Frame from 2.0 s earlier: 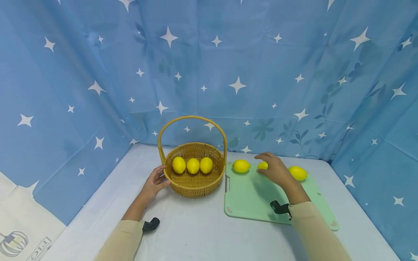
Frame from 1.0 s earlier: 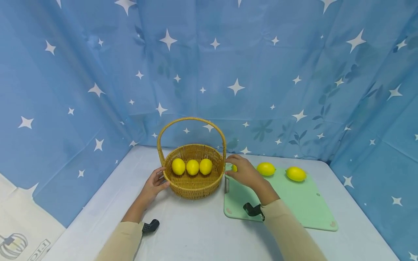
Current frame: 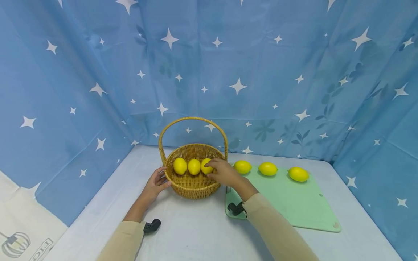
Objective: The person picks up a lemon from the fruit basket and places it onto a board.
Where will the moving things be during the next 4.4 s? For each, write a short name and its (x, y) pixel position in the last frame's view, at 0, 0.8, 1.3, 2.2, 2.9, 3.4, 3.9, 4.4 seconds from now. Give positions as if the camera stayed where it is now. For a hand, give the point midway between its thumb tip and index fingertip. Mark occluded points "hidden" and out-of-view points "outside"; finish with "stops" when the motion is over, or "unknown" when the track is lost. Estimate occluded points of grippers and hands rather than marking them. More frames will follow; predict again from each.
yellow lemon: (206, 166) (205, 167) (204, 170) (202, 174) (202, 174) (208, 172) (219, 175) (233, 181)

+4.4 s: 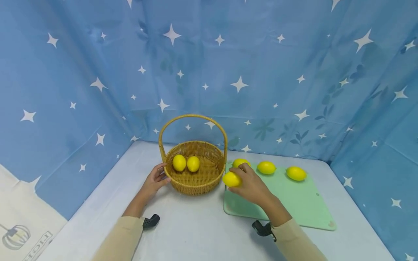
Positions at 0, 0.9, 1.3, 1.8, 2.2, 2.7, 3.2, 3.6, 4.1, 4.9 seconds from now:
yellow lemon: (232, 179) (239, 196) (239, 197) (240, 196) (240, 195) (239, 191) (239, 193) (246, 193) stops
right hand: (232, 180) (241, 196) (241, 197) (242, 197) (241, 197) (239, 190) (239, 193) (238, 190) (223, 178) (198, 171)

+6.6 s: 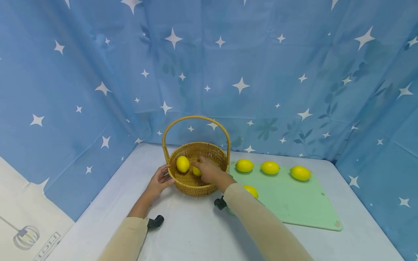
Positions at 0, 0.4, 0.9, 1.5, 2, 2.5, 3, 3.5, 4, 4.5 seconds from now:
yellow lemon: (197, 170) (197, 173) (197, 173) (196, 174) (197, 172) (200, 172) (201, 170) (208, 171) (218, 171) (229, 174)
right hand: (200, 170) (200, 172) (200, 171) (199, 173) (199, 172) (202, 172) (202, 171) (208, 171) (218, 172) (229, 175)

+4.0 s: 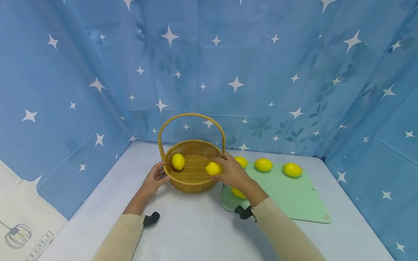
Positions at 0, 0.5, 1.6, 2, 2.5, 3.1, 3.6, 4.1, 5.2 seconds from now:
yellow lemon: (214, 168) (224, 171) (252, 177) (261, 183) (267, 190) (266, 191) (269, 192) (270, 192) (274, 194)
right hand: (214, 169) (225, 172) (254, 180) (264, 184) (269, 190) (269, 192) stops

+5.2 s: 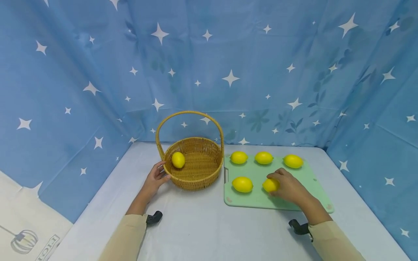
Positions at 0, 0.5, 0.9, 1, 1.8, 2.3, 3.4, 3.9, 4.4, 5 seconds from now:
yellow lemon: (178, 159) (178, 159) (178, 159) (178, 159) (178, 159) (178, 159) (176, 162) (180, 163) (180, 168) (185, 164)
right hand: (272, 186) (260, 177) (237, 170) (230, 169) (195, 168) (184, 168) (182, 167) (184, 165) (182, 167) (187, 163)

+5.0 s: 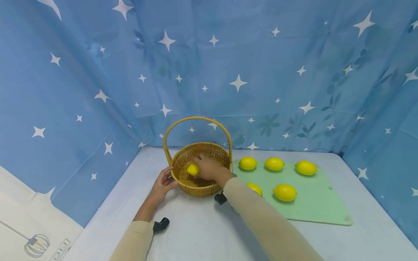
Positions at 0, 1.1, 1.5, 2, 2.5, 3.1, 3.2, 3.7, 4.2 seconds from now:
yellow lemon: (193, 169) (204, 169) (210, 168) (221, 168) (235, 169) (248, 171) (251, 171) (265, 173) (278, 174)
right hand: (194, 168) (205, 167) (209, 167) (221, 169) (236, 170) (250, 172) (252, 172) (265, 173) (281, 175)

